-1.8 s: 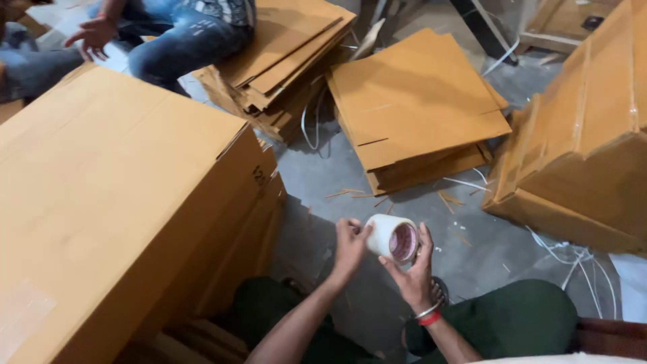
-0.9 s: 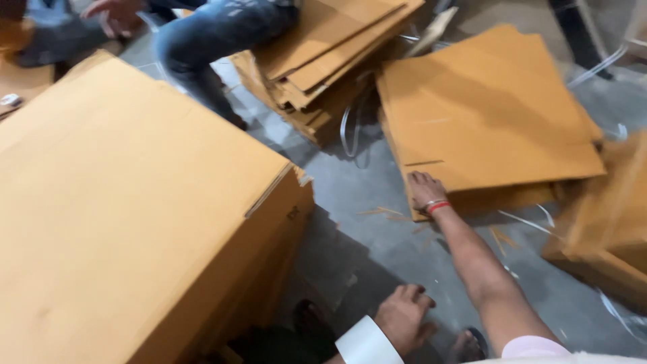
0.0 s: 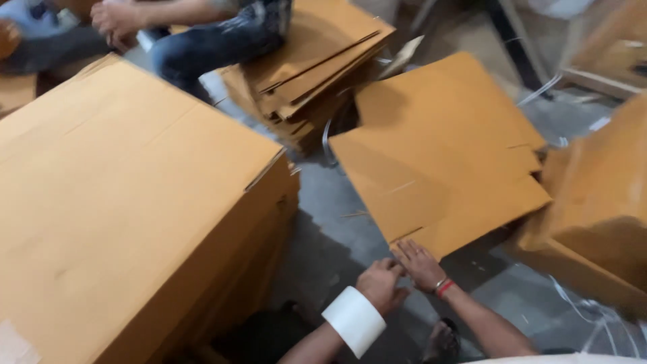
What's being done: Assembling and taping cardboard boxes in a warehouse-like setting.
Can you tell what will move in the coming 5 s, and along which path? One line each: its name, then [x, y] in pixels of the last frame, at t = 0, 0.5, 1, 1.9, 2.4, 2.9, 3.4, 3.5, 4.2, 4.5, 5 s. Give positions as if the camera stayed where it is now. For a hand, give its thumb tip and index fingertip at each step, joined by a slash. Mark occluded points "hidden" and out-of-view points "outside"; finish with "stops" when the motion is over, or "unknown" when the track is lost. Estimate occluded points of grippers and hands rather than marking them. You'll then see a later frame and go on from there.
roll of clear packing tape: [354, 321] [349, 323] [347, 316] [357, 323] [358, 323] [359, 328] [381, 344] [376, 341] [367, 333] [373, 338] [355, 336]
narrow brown cardboard box marked 425: [437, 177] [467, 216] [473, 259] [435, 257] [440, 258] [445, 265] [488, 281] [476, 276] [450, 277] [460, 278] [449, 274]
thin cardboard scrap strip: [402, 187] [402, 187] [402, 187] [430, 253] [433, 257] hidden hidden hidden hidden hidden hidden
left hand: [408, 295]/[404, 275] [393, 294]/[396, 256] [382, 284]/[396, 260] [396, 292]/[406, 272] [396, 293]/[407, 271] [404, 300]/[419, 280] [472, 299]/[470, 290] [458, 285]/[463, 275] [428, 280]/[444, 250] [441, 294]/[449, 254] [410, 284]/[411, 276]
right hand: [408, 271]/[394, 246] [492, 316]/[459, 293] outside [428, 285]/[422, 285] [459, 270]/[459, 267] [606, 340]/[639, 325] outside outside [474, 243]/[471, 234] [485, 254]/[479, 254] [511, 255]/[517, 247]

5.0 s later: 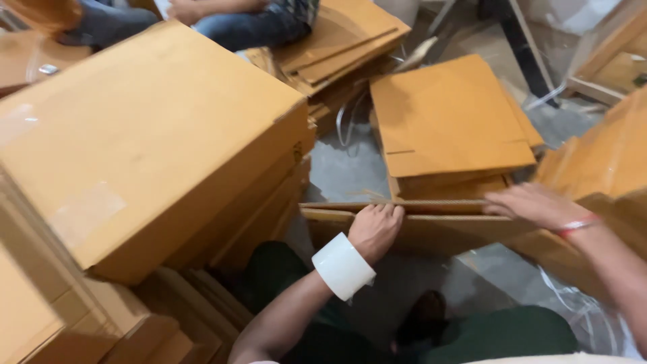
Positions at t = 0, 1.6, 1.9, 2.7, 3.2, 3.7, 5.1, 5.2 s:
roll of clear packing tape: [344, 267] [277, 239] [291, 239] [291, 239] [277, 245] [290, 247] [263, 258] [262, 256]
narrow brown cardboard box marked 425: [435, 227] [430, 230] [452, 227] [429, 227] [432, 232] [436, 230] [404, 246] [402, 245]
left hand: [395, 225]/[397, 219] [341, 209]/[344, 222] [349, 206]/[346, 206] [318, 164]/[322, 171] [303, 175]/[310, 176] [322, 177]/[325, 179] [324, 231]/[324, 211] [323, 228]/[322, 209]
right hand: [491, 211]/[499, 207] [502, 210]/[504, 205] [531, 198]/[526, 193] [508, 208]/[507, 203] [512, 214]/[508, 208] [516, 214]/[513, 209] [536, 215]/[512, 213] [542, 222]/[514, 217]

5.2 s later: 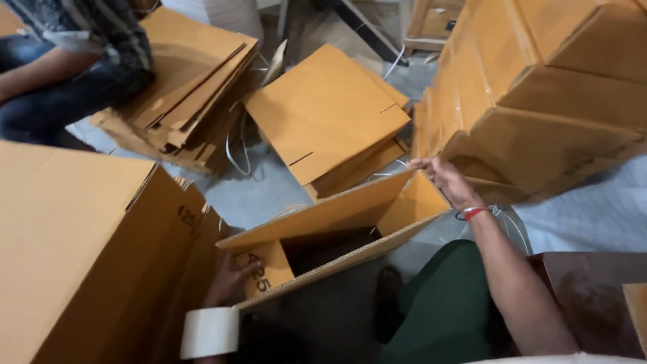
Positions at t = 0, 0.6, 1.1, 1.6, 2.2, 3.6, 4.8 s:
roll of clear packing tape: [210, 333] [194, 358] [329, 336] [331, 326] [279, 323] [282, 318] [291, 301]
narrow brown cardboard box marked 425: [339, 241] [337, 239] [337, 241] [338, 240] [344, 225] [335, 226] [333, 221]
left hand: [260, 265]/[251, 245] [239, 263]/[232, 258] [404, 245]/[401, 235] [401, 247]/[405, 238] [358, 238]/[330, 250] [354, 262]/[342, 212] [369, 244]/[351, 201]
right hand: [435, 160]/[415, 164] [442, 189]/[423, 178] [436, 190]/[414, 176] [402, 207]/[399, 192] [408, 189]/[409, 167] [385, 219]/[389, 197] [370, 238]/[365, 200]

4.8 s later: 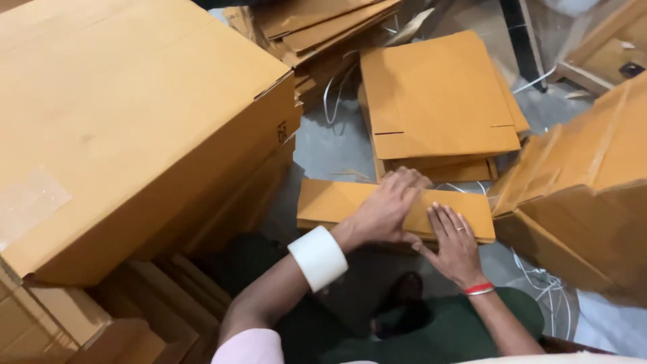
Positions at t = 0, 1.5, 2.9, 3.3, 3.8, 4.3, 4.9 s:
roll of clear packing tape: [317, 258] [342, 261] [330, 273] [333, 275] [380, 199] [417, 187] [455, 179]
narrow brown cardboard box marked 425: [394, 212] [386, 223] [415, 226] [420, 234] [407, 229] stops
left hand: [414, 251]/[421, 204] [404, 248]/[407, 198] [404, 250]/[402, 193] [409, 255]/[405, 199] [452, 162]/[442, 153] [473, 169]/[474, 166] [450, 201]/[444, 173]
right hand: [415, 247]/[431, 211] [315, 179]/[325, 186] [486, 190]/[491, 173] [482, 190]/[483, 174] [430, 211]/[451, 183] [417, 213]/[447, 187] [435, 196]/[470, 180]

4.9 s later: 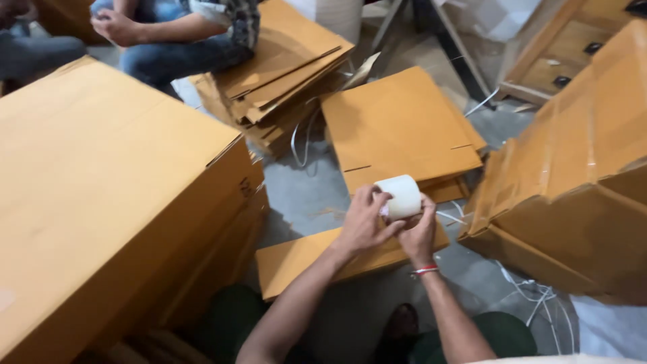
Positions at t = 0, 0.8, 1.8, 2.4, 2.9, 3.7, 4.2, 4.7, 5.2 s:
roll of clear packing tape: [398, 197] [393, 194] [407, 218] [435, 278] [429, 281] [424, 280] [421, 276] [407, 280] [402, 315]
narrow brown cardboard box marked 425: [352, 253] [352, 253] [352, 253] [352, 253] [352, 253] [352, 254] [346, 249] [337, 247] [337, 247]
left hand: [396, 219]/[385, 193] [397, 220]/[401, 208] [395, 201]/[395, 201] [399, 203]/[386, 200] [399, 211]/[385, 210] [415, 209]/[411, 214] [429, 262]/[422, 223] [433, 271]/[432, 262] [422, 260]/[417, 259]
right hand: [385, 216]/[414, 195] [398, 214]/[408, 200] [425, 220]/[434, 196] [434, 271]/[443, 248] [436, 266]/[439, 249] [427, 269]/[439, 257] [419, 262]/[429, 252] [420, 271]/[420, 259] [406, 294]/[406, 295]

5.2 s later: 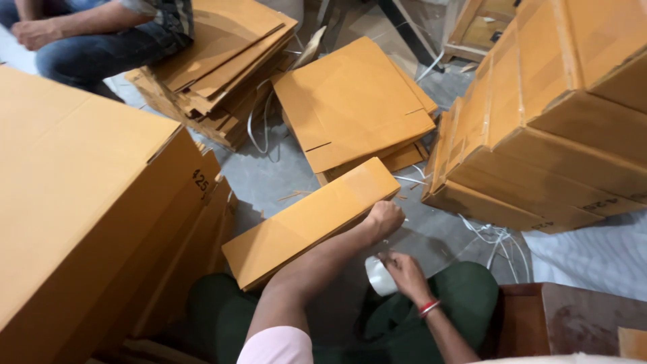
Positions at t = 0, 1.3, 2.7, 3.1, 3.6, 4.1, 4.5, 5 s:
roll of clear packing tape: [382, 275] [379, 222] [373, 226] [374, 242] [363, 262] [347, 279] [329, 260] [328, 258]
narrow brown cardboard box marked 425: [311, 222] [317, 215] [308, 214] [288, 228] [254, 231] stops
left hand: [396, 221]/[393, 221] [370, 165]/[366, 173] [346, 205]/[318, 167] [295, 263]/[279, 215] [357, 253]/[348, 231] [281, 201]/[276, 205] [282, 196]/[269, 196] [286, 201]/[273, 201]
right hand: [384, 255]/[384, 256] [387, 224]/[392, 211] [384, 212]/[385, 208] [385, 229]/[383, 224] [363, 274]/[362, 234] [350, 282]/[344, 258] [329, 260]/[325, 237] [326, 256]/[324, 234]

